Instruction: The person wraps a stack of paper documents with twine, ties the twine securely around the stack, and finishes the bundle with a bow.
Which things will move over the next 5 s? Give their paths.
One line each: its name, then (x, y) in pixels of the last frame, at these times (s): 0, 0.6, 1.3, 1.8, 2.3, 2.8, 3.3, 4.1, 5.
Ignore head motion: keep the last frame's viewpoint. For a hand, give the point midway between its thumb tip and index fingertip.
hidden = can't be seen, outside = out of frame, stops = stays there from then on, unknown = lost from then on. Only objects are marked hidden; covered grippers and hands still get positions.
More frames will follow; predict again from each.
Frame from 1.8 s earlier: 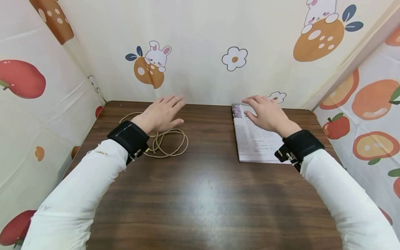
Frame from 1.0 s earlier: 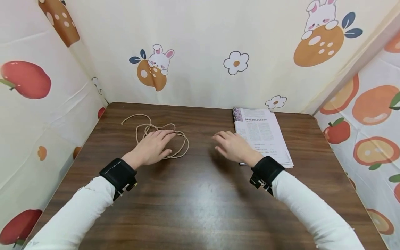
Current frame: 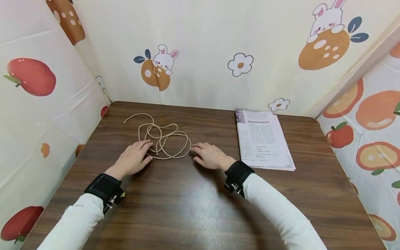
tan twine: (164, 138) (164, 138) (169, 140) (175, 142) (178, 143) (183, 141) (184, 143) (185, 144) (191, 157)
left hand: (151, 151) (141, 150) (149, 160) (164, 174) (179, 183) (194, 189) (198, 190) (187, 173) (161, 180)
right hand: (192, 154) (183, 157) (192, 161) (200, 163) (204, 164) (207, 174) (212, 184) (216, 190) (244, 186)

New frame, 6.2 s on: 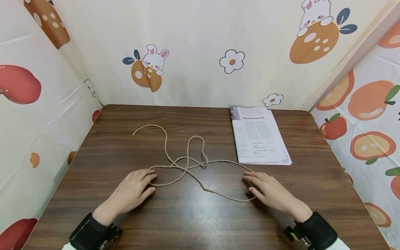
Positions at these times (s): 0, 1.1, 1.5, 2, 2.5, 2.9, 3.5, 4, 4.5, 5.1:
tan twine: (188, 167) (188, 165) (192, 166) (201, 168) (202, 168) (202, 168) (203, 166) (203, 168) (205, 167) (206, 174)
right hand: (247, 184) (247, 181) (265, 180) (279, 179) (278, 176) (240, 182) (244, 183) (259, 182) (276, 180) (292, 178)

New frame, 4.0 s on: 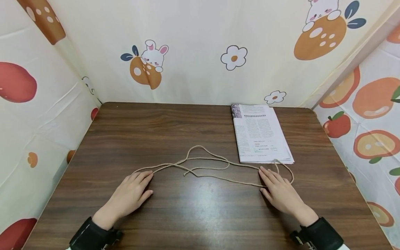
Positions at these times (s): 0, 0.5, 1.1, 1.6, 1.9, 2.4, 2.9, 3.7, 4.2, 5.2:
tan twine: (204, 167) (206, 167) (207, 174) (207, 178) (209, 178) (208, 178) (209, 178) (209, 177) (210, 178) (214, 174)
left hand: (152, 184) (137, 179) (121, 178) (116, 177) (145, 176) (161, 182) (150, 181) unknown
right hand: (261, 181) (278, 179) (294, 178) (306, 177) (284, 176) (258, 189) (271, 181) (294, 175) (283, 176) (266, 187)

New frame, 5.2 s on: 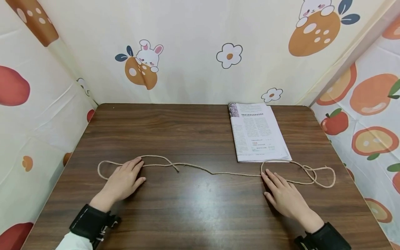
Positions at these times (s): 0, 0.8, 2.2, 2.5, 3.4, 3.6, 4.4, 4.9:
tan twine: (211, 174) (210, 173) (210, 175) (210, 174) (210, 167) (210, 167) (192, 163) (192, 163)
left hand: (142, 171) (120, 168) unknown
right hand: (264, 186) (264, 184) (295, 169) (299, 165) (302, 158) unknown

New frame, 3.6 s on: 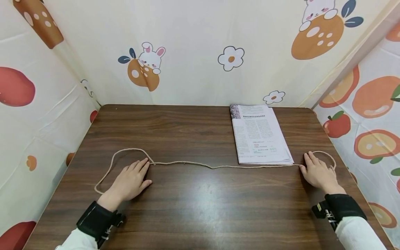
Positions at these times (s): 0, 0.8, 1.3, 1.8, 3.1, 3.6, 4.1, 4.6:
tan twine: (211, 168) (176, 162) stops
left hand: (149, 173) (157, 172) (190, 157) (227, 145) (242, 137) (239, 138) (239, 140) (235, 136)

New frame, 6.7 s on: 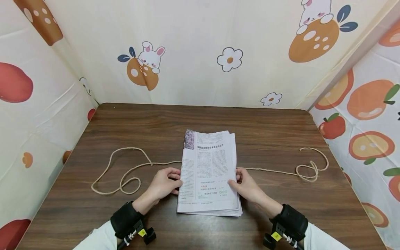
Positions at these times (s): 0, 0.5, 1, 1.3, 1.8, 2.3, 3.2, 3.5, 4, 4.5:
tan twine: (175, 162) (175, 162) (175, 162) (175, 162) (175, 162) (175, 162) (174, 160) (174, 160) (175, 159) (182, 180)
left hand: (181, 179) (180, 180) (179, 179) (175, 179) (142, 166) (112, 155) (124, 153) (143, 148) (177, 148) (199, 158)
right hand: (232, 179) (236, 180) (236, 178) (238, 176) (242, 176) (238, 181) (234, 183) (231, 178) (219, 160) (207, 157)

